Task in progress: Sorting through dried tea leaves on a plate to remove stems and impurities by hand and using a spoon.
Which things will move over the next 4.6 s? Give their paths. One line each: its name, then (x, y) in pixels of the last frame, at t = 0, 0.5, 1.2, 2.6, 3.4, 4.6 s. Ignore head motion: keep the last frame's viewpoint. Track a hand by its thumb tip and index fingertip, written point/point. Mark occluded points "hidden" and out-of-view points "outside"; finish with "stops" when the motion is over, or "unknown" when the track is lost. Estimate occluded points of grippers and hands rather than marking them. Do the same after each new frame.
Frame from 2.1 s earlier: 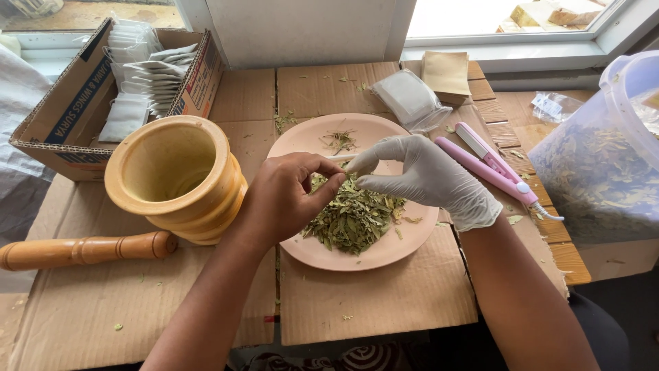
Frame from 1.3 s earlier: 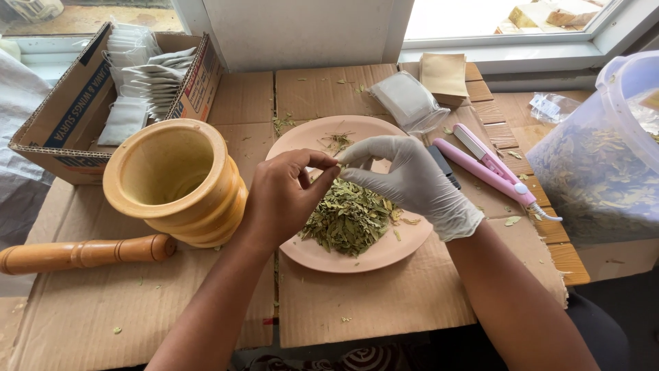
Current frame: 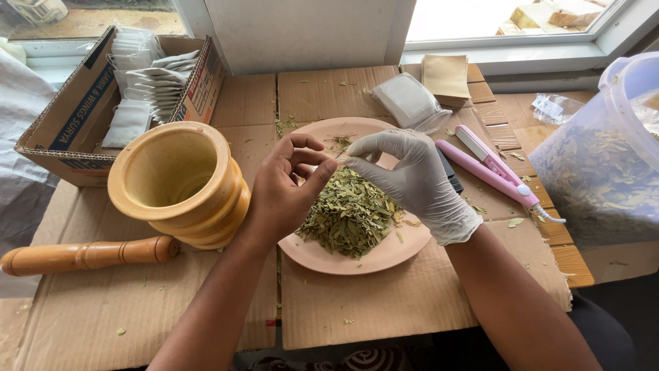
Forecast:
left hand: (332, 162)/(322, 150) (337, 163)/(335, 152) (335, 159)/(329, 144) (323, 199)/(328, 188) (330, 200)/(331, 202) (327, 181)/(332, 181)
right hand: (342, 162)/(344, 155) (340, 163)/(339, 156) (341, 162)/(341, 160) (360, 168)/(347, 160) (358, 200)/(347, 193) (342, 184)/(337, 179)

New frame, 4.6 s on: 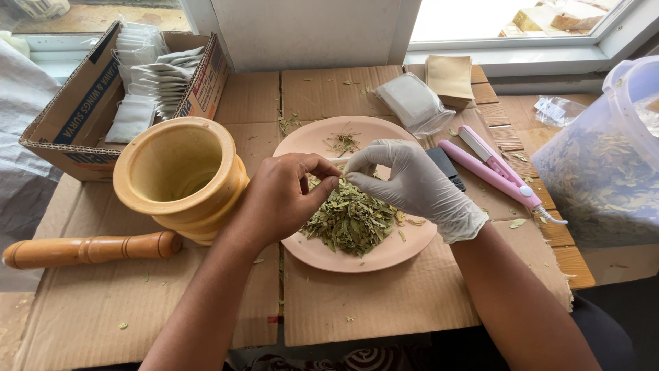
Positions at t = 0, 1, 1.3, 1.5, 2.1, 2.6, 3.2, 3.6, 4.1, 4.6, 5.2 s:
small dried tea stem: (343, 176) (345, 159) hidden hidden hidden hidden hidden hidden hidden hidden hidden
small dried tea stem: hidden hidden hidden hidden hidden (337, 164) (336, 163) (346, 154) hidden hidden hidden
left hand: (332, 179)/(337, 179) (326, 177)/(333, 175) (302, 199)/(319, 190) (294, 208)/(317, 193) (295, 197)/(307, 199) (330, 164)/(330, 165) (333, 166)/(332, 160) (332, 166)/(330, 159) (340, 187)/(342, 177) (340, 190)/(339, 188) (338, 190)/(339, 184)
right hand: (347, 182)/(342, 177) (351, 164)/(345, 161) (357, 147)/(354, 133) (359, 150)/(353, 134) (351, 165)/(342, 154) (340, 175)/(329, 161) (343, 168)/(337, 159) (352, 156)/(348, 149) (356, 162)/(350, 156) (351, 190)/(344, 189) (350, 187)/(343, 184)

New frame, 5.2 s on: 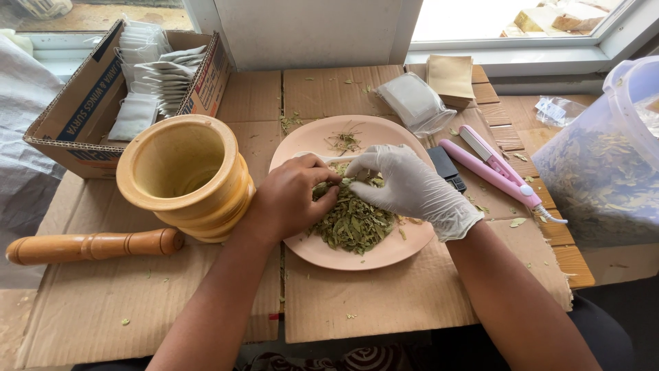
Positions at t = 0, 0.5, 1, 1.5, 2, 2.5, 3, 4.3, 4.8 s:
small dried tea stem: hidden (340, 181) (343, 175) (344, 176) (336, 169) (342, 151) hidden hidden hidden
left hand: (339, 188)/(339, 183) (336, 186)/(338, 179) (342, 178)/(338, 178) (341, 173)/(339, 179) (333, 172)/(333, 176) (314, 168)/(328, 162) (297, 189)/(312, 180) (330, 165)/(328, 144) (330, 170)/(323, 144)
right hand: (350, 185)/(343, 182) (353, 184)/(343, 180) (348, 181)/(343, 174) (343, 181)/(339, 174) (346, 184)/(338, 170) (346, 154)/(340, 151) (361, 145)/(356, 138) (343, 172)/(336, 163) (350, 164)/(347, 162)

